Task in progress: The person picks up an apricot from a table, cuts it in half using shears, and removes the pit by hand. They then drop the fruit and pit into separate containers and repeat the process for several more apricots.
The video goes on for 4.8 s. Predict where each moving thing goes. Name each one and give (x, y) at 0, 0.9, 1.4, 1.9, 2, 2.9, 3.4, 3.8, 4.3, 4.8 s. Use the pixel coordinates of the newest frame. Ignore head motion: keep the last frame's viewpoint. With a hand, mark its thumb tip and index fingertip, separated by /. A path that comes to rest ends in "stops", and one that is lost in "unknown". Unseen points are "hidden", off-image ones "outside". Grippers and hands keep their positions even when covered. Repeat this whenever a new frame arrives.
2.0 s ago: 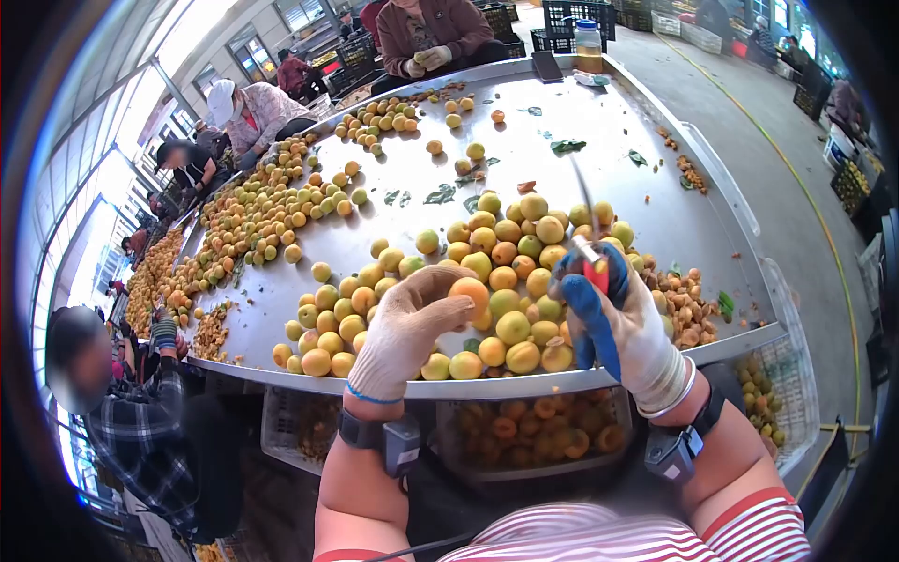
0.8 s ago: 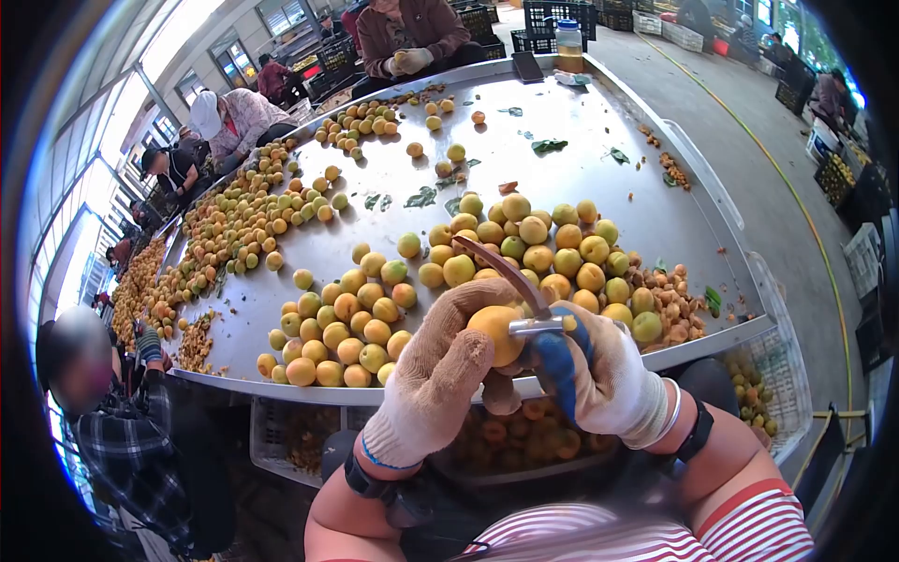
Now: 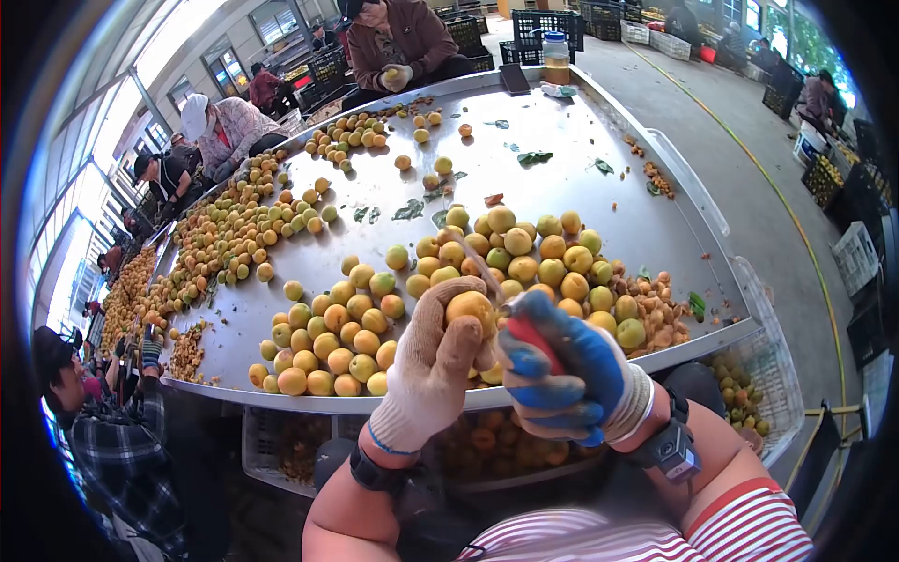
curved knife with red handle: (508, 305) (485, 328) (484, 332) (486, 328) (485, 338) (487, 331) (478, 341) (494, 329) (529, 295) (549, 284)
orange apricot: (471, 316) (448, 300) (440, 292) (451, 300) (444, 298) (446, 295) (394, 287) (373, 278) (507, 330) (472, 323)
left hand: (466, 316)/(474, 286) (429, 312)/(452, 273) (418, 296)/(453, 269) (440, 304)/(459, 276) (430, 300)/(461, 282) (457, 310)/(449, 268) (411, 300)/(386, 258) (382, 295)/(371, 255) (509, 340)/(509, 309) (451, 305)/(485, 292)
right hand: (537, 288)/(528, 361) (490, 345)/(493, 339) (487, 352)/(492, 342) (486, 351)/(494, 336) (484, 351)/(493, 338) (487, 350)/(498, 336) (483, 353)/(500, 344) (492, 339)/(509, 334) (506, 320)/(506, 312) (521, 326)/(520, 298)

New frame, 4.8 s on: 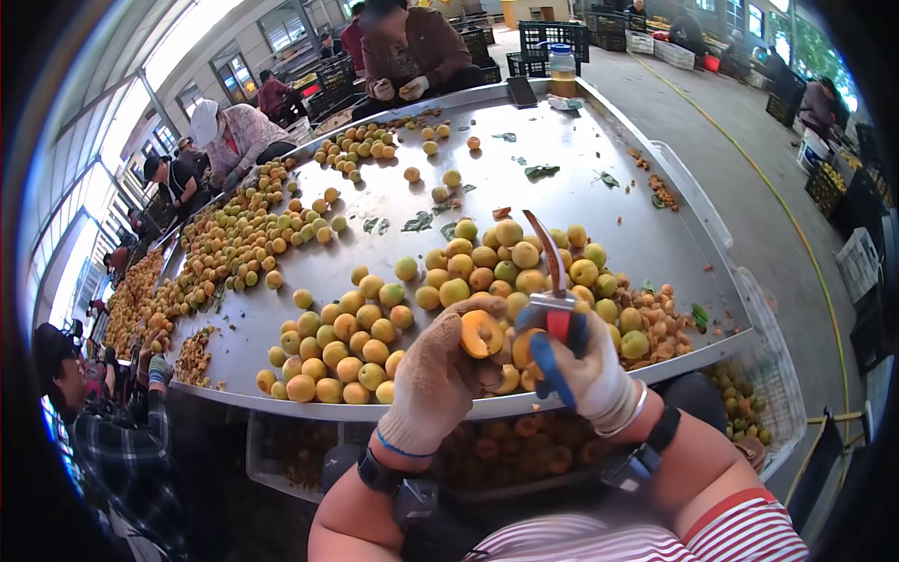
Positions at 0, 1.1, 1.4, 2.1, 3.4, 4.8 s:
curved knife with red handle: (556, 298) (720, 329) (703, 340) (651, 294) (633, 275) (524, 335)
orange apricot: (482, 334) (567, 396) (566, 395) hidden hidden hidden
yellow apricot: (398, 364) (398, 364) (398, 364) (398, 364) hidden (482, 357)
left hand: (462, 318)/(495, 305) (570, 404)/(577, 366) (572, 405)/(574, 365) (551, 397)/(556, 351) (416, 369)/(392, 353) (508, 385)/(490, 318)
right hand: (529, 338)/(528, 311) (662, 302)/(631, 365) (646, 312)/(615, 363) (603, 291)/(588, 312) (591, 269)/(581, 302) (528, 355)/(521, 354)

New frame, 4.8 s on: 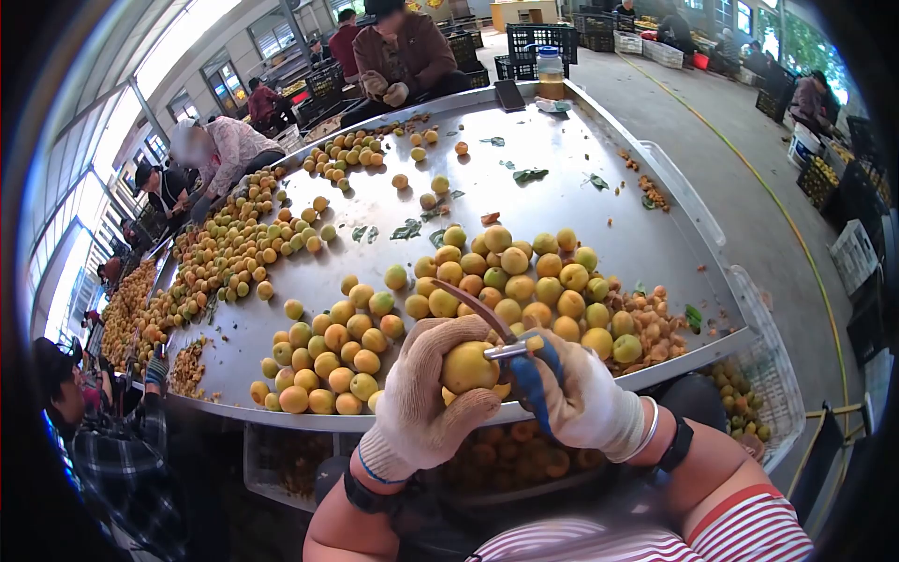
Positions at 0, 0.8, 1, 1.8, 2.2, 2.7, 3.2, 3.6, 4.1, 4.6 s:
curved knife with red handle: (511, 346) (526, 321) (520, 357) (481, 373) (487, 369) (469, 383) (515, 334) (519, 329) (517, 321) (525, 356)
yellow apricot: (469, 368) (449, 354) (437, 349) (435, 344) (449, 343) (361, 319) (495, 375) (490, 364) (485, 352) (459, 358)
left hand: (496, 397)/(476, 330) (469, 388)/(459, 308) (470, 391)/(442, 302) (428, 346)/(445, 308) (457, 353)/(468, 312) (339, 331)/(384, 292) (518, 398)/(484, 337) (487, 363)/(510, 336) (438, 319)/(492, 331) (424, 357)/(479, 324)
right hand: (516, 366)/(509, 364) (547, 317)/(516, 377) (521, 372)/(507, 375) (490, 392)/(487, 368) (491, 388)/(489, 369) (473, 395)/(483, 388) (495, 356)/(493, 339) (502, 353)/(514, 336) (491, 353)/(497, 337) (513, 391)/(516, 390)

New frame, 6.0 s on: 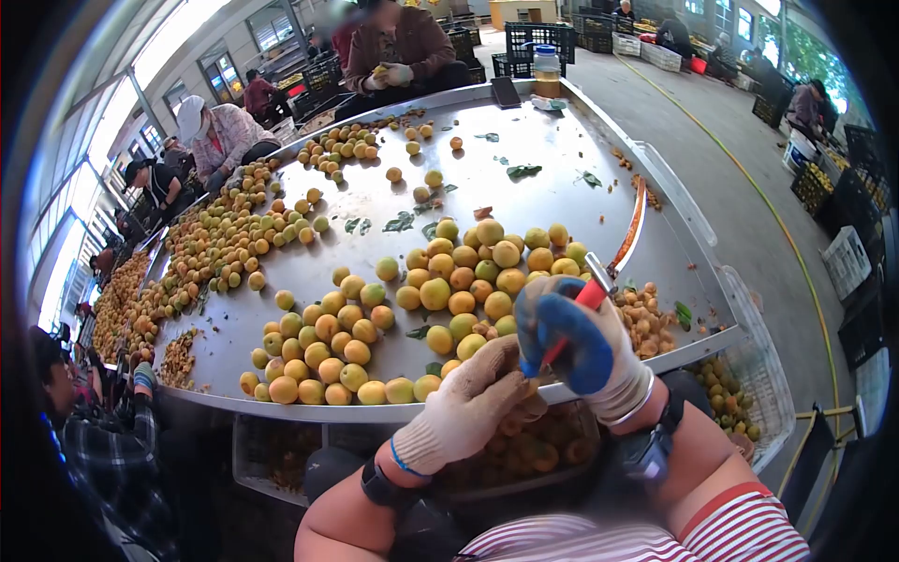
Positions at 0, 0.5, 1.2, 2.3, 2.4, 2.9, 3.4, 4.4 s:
curved knife with red handle: (604, 277) (601, 279) (587, 291) (638, 257) (633, 255) (601, 265) (576, 280) (508, 295)
yellow-orange apricot: (326, 327) (326, 327) (326, 327) (326, 327) (326, 327) hidden hidden (448, 347)
left hand: (523, 379)/(531, 349) (522, 370)/(533, 337) (531, 382)/(531, 341) (455, 342)/(446, 330) (463, 348)/(460, 343) (358, 316)/(347, 308) (338, 327)/(322, 324) (454, 368)/(465, 304)
right hand: (554, 282)/(554, 328) (528, 323)/(530, 285) (529, 294)/(524, 313) (591, 244)/(587, 288) (589, 241)/(584, 285) (558, 254)/(551, 290) (534, 270)/(530, 311) (500, 327)/(495, 304)

